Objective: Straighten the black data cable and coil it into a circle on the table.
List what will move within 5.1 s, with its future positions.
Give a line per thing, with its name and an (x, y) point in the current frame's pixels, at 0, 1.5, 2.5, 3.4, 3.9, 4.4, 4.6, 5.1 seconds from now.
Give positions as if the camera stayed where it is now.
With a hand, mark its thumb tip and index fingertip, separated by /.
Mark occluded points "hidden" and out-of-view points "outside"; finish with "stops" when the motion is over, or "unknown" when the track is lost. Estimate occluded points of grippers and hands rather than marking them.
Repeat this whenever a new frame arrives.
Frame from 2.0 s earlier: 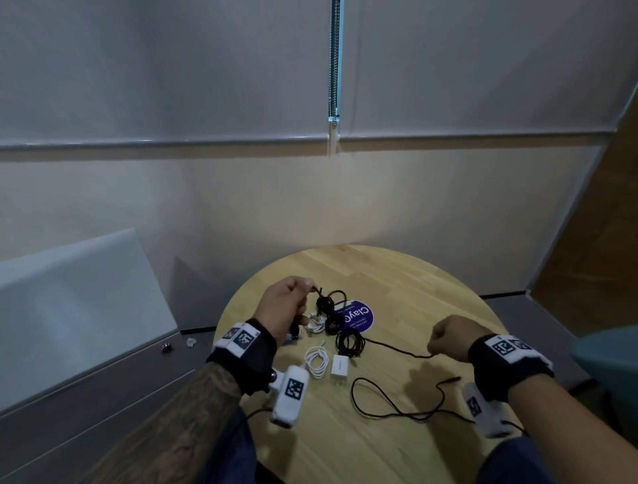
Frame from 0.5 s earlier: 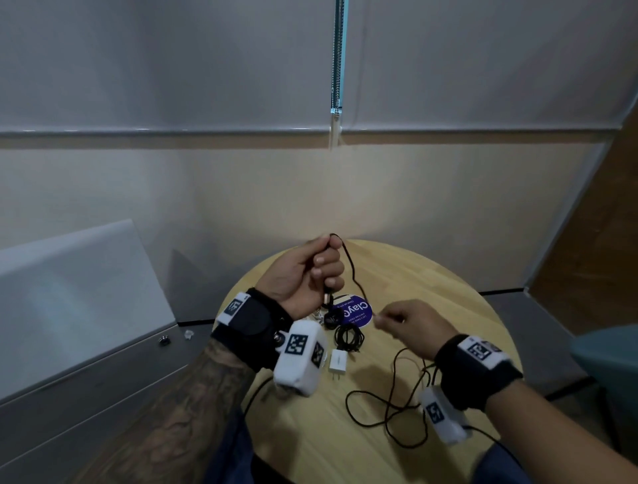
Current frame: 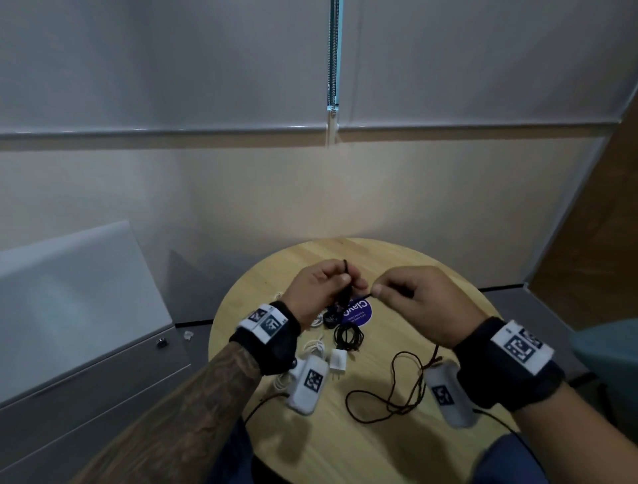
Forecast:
black USB cable: (365, 296) (365, 283) (361, 294) (353, 303) (325, 277) (347, 311) (339, 299) (334, 261)
left hand: (345, 277)/(355, 275) (360, 273)/(375, 293) (362, 286)/(372, 302) (355, 282)/(366, 306) (309, 250)/(322, 249) (364, 285)/(356, 309) (343, 273)/(331, 295) (324, 240)/(342, 240)
right hand: (371, 291)/(374, 303) (379, 267)/(377, 272) (386, 273)/(379, 263) (375, 276)/(372, 285) (343, 321)/(337, 333) (369, 294)/(378, 289) (372, 291)/(375, 290) (347, 326)/(342, 333)

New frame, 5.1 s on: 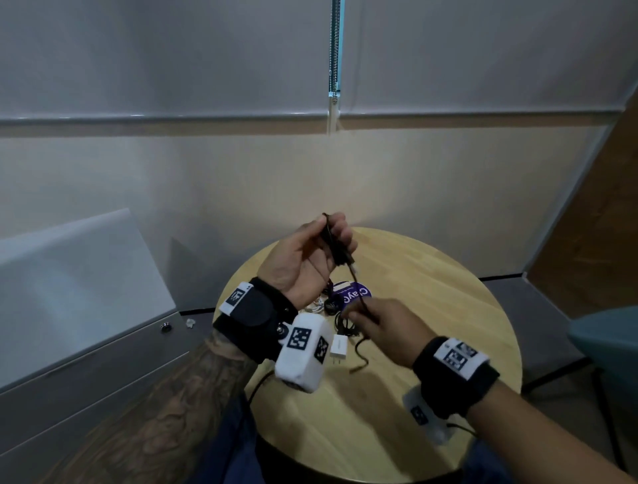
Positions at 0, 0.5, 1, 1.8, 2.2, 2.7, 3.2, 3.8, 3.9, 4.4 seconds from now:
black USB cable: (337, 245) (357, 276) (301, 239) (354, 270) (307, 241) (353, 277) (343, 276) (339, 309) (335, 309) (344, 325)
left hand: (327, 224)/(344, 224) (364, 271)/(351, 291) (303, 230)/(297, 250) (349, 249)/(353, 265) (301, 223)/(309, 219) (357, 259)/(357, 289) (332, 250)/(325, 273) (334, 291)/(322, 304) (323, 290)/(312, 302) (336, 304)/(325, 316)
right hand: (349, 310)/(344, 317) (364, 295)/(356, 293) (400, 296)/(398, 305) (367, 252)/(360, 257) (338, 301)/(329, 314) (379, 249)/(374, 260) (354, 284)/(341, 283) (347, 318)/(340, 315) (352, 328)/(346, 324) (366, 312)/(361, 303)

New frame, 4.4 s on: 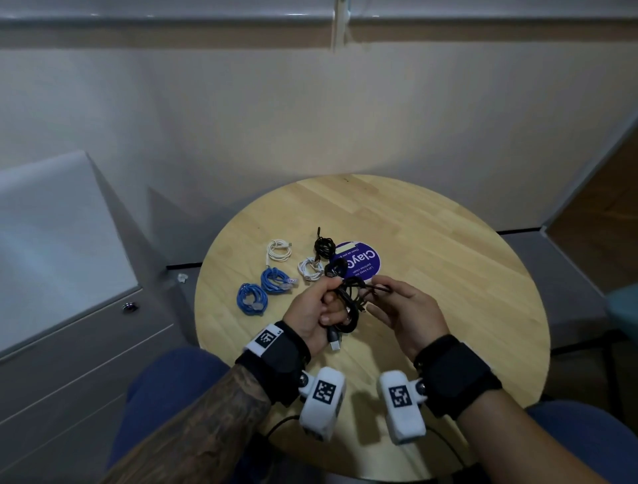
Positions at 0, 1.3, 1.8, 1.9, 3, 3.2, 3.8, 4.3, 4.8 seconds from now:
left hand: (339, 280)/(325, 299) (363, 303)/(361, 289) (364, 300)/(365, 291) (365, 304)/(363, 301) (345, 286)/(356, 290) (352, 289)/(363, 290) (350, 284)/(364, 284) (359, 292)/(362, 289) (356, 285)/(366, 284)
right hand: (377, 291)/(371, 280) (371, 283)/(360, 277) (371, 280)/(356, 289) (384, 266)/(372, 281) (363, 299)/(360, 300) (363, 298)/(362, 301) (365, 283)/(358, 293) (367, 284)/(364, 279) (368, 284)/(355, 288)

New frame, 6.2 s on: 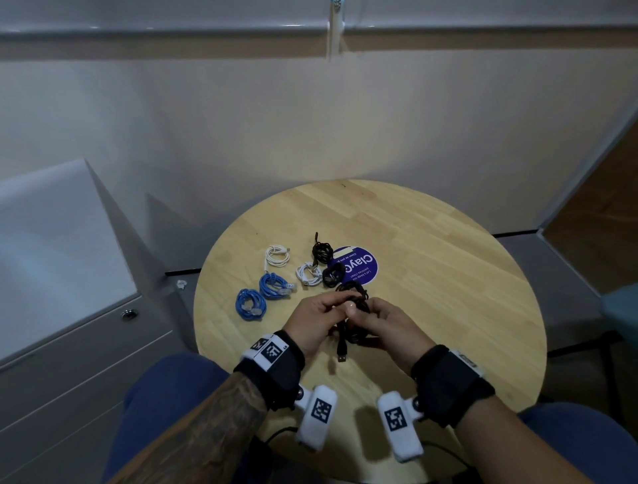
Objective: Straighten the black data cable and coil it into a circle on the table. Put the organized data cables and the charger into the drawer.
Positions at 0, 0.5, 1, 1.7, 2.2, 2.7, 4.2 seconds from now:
black USB cable: (353, 324) (360, 317) (352, 311) (378, 344) stops
grey cabinet drawer: (70, 354) (70, 354) (70, 354) (70, 354) (70, 354) hidden outside
left hand: (350, 304)/(358, 294) (359, 300)/(360, 287) (345, 292)/(352, 287) (373, 340)/(363, 319) (123, 356)/(128, 352) unknown
right hand: (348, 307)/(351, 312) (369, 310)/(355, 304) (376, 317)/(370, 322) (386, 352)/(389, 351) (370, 398)/(367, 392) unknown

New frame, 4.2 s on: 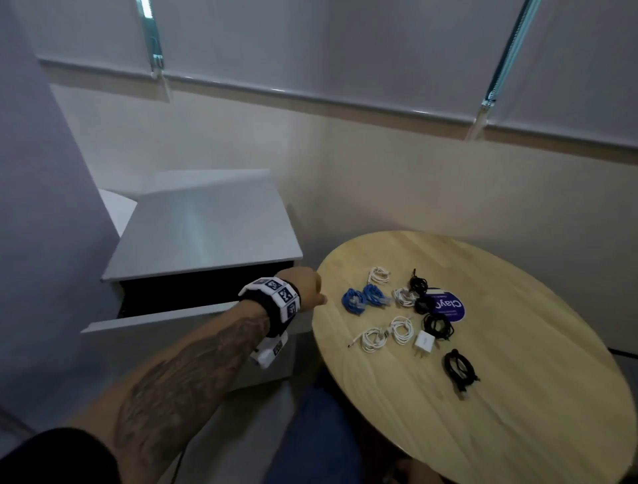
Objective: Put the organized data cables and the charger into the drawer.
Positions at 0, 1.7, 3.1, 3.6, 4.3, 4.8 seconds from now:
coiled blue cable: (354, 301) hidden (278, 306) stops
coiled blue cable: (375, 295) (375, 295) hidden hidden (252, 311) (252, 311)

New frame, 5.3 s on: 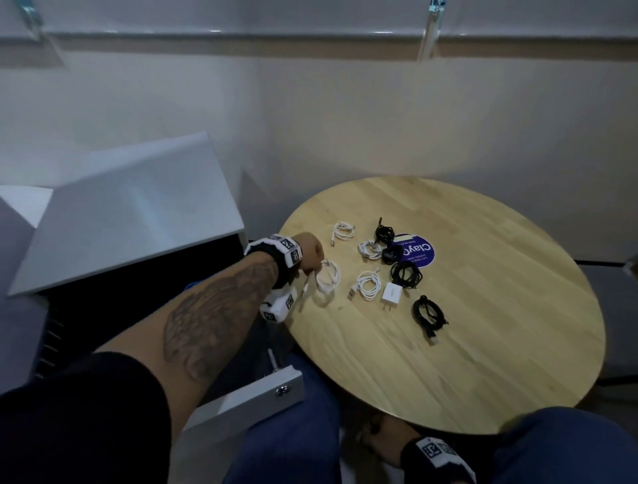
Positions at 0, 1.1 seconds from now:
coiled white cable: (327, 276) (242, 327)
left hand: (316, 266)/(314, 267) (302, 240)/(293, 248)

